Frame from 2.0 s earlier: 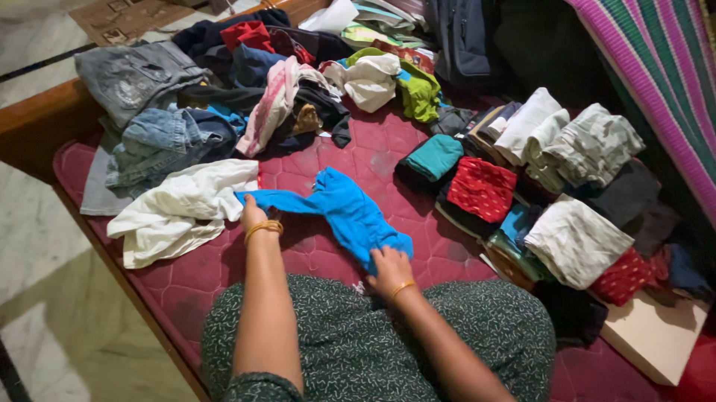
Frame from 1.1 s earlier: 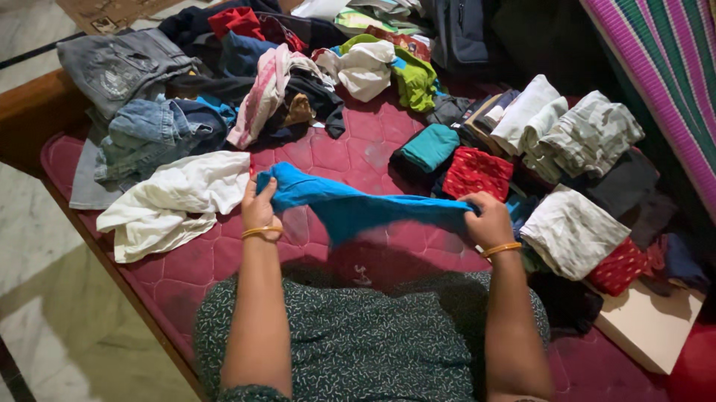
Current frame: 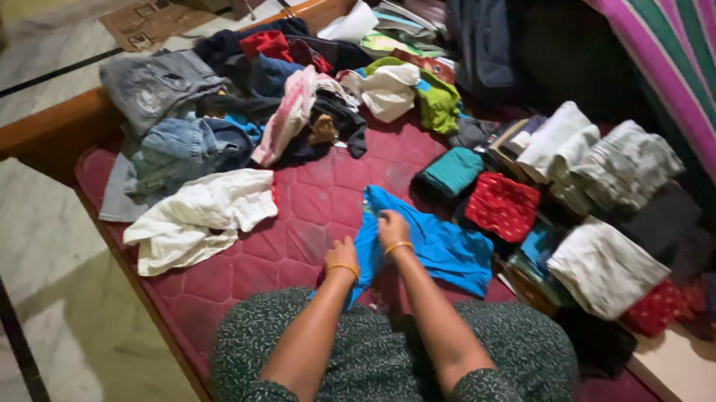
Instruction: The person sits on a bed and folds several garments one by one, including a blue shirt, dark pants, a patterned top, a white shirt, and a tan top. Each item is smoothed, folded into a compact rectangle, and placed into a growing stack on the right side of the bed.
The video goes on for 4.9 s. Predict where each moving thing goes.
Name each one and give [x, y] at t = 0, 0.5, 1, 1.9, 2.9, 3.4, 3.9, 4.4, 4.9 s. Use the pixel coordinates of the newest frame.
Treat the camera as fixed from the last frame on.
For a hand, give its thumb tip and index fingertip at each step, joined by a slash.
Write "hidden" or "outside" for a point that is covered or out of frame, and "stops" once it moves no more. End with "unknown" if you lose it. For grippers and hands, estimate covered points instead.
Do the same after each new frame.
blue long-sleeved shirt: [423, 238] [427, 237] [406, 225] [390, 233] [384, 228] stops
left hand: [351, 258]/[347, 244] [357, 257]/[354, 251] [352, 242]/[342, 241] [326, 241]/[314, 244] [392, 276]/[400, 259] [373, 255]/[377, 242] [374, 247]/[374, 242] [348, 243]/[344, 220] [345, 237]/[329, 224]
right hand: [381, 214]/[380, 209] [378, 206]/[379, 208] [395, 248]/[394, 243] [446, 266]/[445, 262] [451, 257]/[451, 254] [457, 261]/[452, 253] [432, 279]/[435, 266] [457, 254]/[450, 243] [436, 273]/[432, 256]

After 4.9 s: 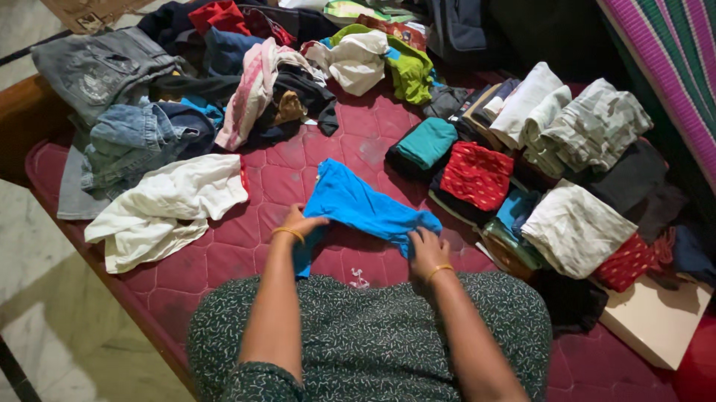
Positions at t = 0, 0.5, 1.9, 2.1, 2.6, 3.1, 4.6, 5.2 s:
blue long-sleeved shirt: [360, 209] [358, 209] [355, 236] [354, 238] [355, 240] [351, 243] [360, 243] [362, 244]
left hand: [323, 217]/[306, 205] [311, 201]/[316, 208] [313, 234]/[293, 229] [315, 246]/[297, 240] [315, 252]/[296, 246] [315, 252]/[297, 249] [356, 250]/[350, 211] [360, 262]/[349, 236]
right hand: [415, 247]/[410, 231] [409, 264]/[415, 235] [443, 235]/[453, 225] [428, 240]/[442, 235] [425, 253]/[434, 247] [410, 244]/[411, 227] [405, 222]/[416, 222] [403, 225]/[416, 227]

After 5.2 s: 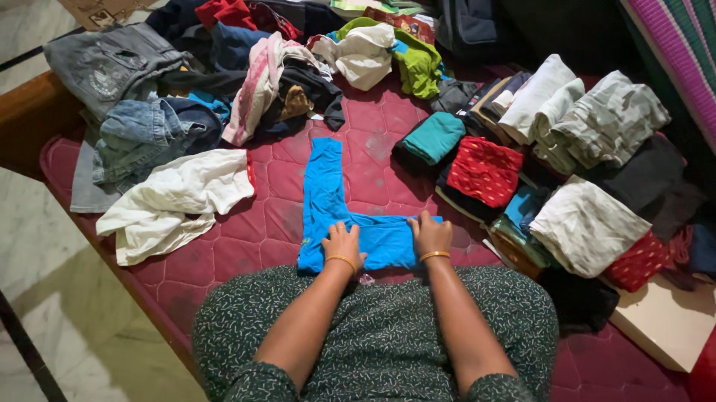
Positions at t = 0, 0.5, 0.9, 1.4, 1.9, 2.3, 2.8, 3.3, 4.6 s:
blue long-sleeved shirt: [367, 239] [361, 238] [352, 239] [358, 242] [366, 238] [361, 237] [363, 241] [360, 238] [356, 235]
left hand: [364, 258]/[353, 231] [355, 248]/[341, 223] [311, 228]/[297, 218] [345, 227]/[339, 215] [352, 239]/[351, 234] [328, 238]/[326, 232] [341, 209]/[328, 207] [327, 209]/[324, 210] [314, 203]/[308, 200]
right hand: [408, 220]/[421, 222] [401, 231]/[419, 213] [413, 229]/[426, 218] [364, 202]/[366, 202] [377, 151]/[380, 162] [346, 145]/[346, 147] [343, 163]/[348, 150] [352, 146]/[353, 142] [332, 153]/[335, 145]

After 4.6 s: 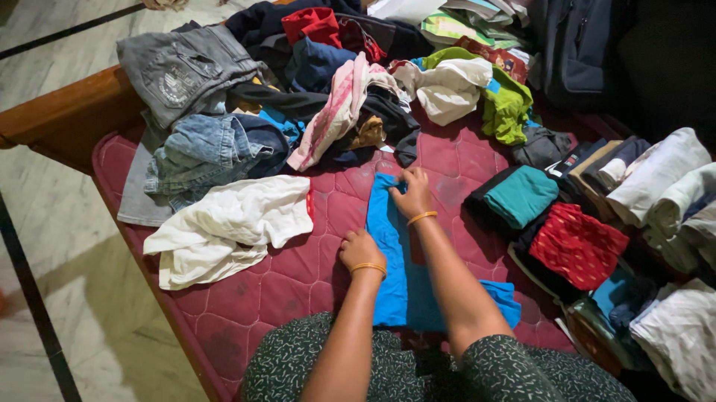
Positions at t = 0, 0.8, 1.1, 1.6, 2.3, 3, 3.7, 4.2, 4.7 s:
blue long-sleeved shirt: [407, 285] [410, 293] [410, 291] [443, 301] [426, 297] [426, 299] [421, 298] [460, 311] [452, 303]
left hand: [366, 242]/[359, 237] [405, 269]/[388, 256] [399, 260]/[382, 263] [419, 295]/[416, 304] [377, 280]/[362, 295] [409, 312]/[412, 285] [376, 289]/[354, 279] [441, 315]/[439, 299] [413, 305]/[421, 286]
right hand: [393, 190]/[398, 183] [382, 237]/[377, 208] [384, 195]/[391, 169] [465, 275]/[460, 263] [477, 323]/[475, 323] [422, 327]/[431, 293] [459, 303]/[481, 281] [425, 318]/[419, 295] [428, 309]/[419, 298]

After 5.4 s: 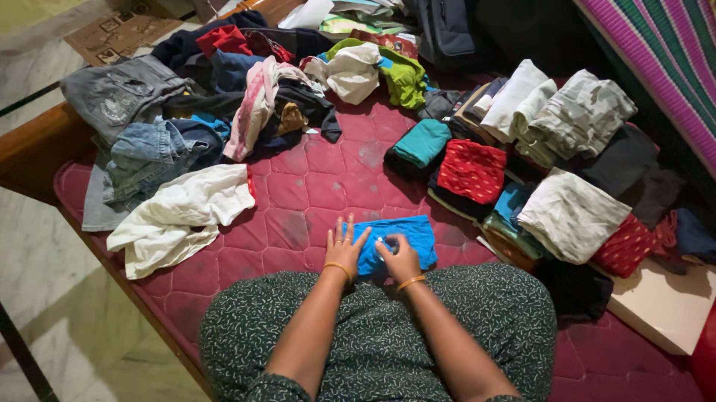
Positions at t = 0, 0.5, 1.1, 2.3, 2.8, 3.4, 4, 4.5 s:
blue long-sleeved shirt: [386, 242] [381, 243] [389, 237] [377, 235] [376, 233] [373, 245] [451, 121] [425, 138]
left hand: [353, 260]/[371, 224] [348, 263]/[365, 229] [374, 257]/[368, 231] [376, 253]/[369, 220] [365, 255]/[364, 224] [367, 236]/[369, 246] [372, 233]/[366, 235] [375, 239]/[365, 243]
right hand: [376, 246]/[385, 241] [380, 255]/[386, 243] [381, 236]/[374, 239] [381, 239]/[391, 222] [361, 250]/[367, 223] [374, 277]/[371, 237] [447, 153]/[456, 125] [394, 165]/[421, 139]

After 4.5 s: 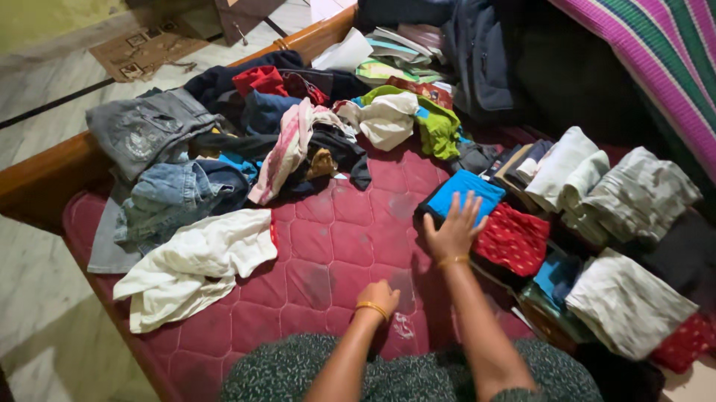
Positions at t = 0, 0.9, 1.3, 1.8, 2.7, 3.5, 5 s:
dark gray pants: [348, 155] [343, 186] [339, 249] [386, 333] [381, 370] [403, 352] outside
left hand: [398, 291]/[386, 293] [397, 289]/[389, 299] [325, 247]/[345, 251] [429, 372]/[431, 372] [415, 342]/[423, 321] [404, 321]/[398, 295] [442, 309]/[439, 295]
right hand: [426, 216]/[459, 193] [376, 225]/[374, 227] [417, 367]/[415, 372] [457, 334]/[428, 337] [413, 363]/[419, 308] [427, 324]/[427, 317] [530, 302]/[546, 299]

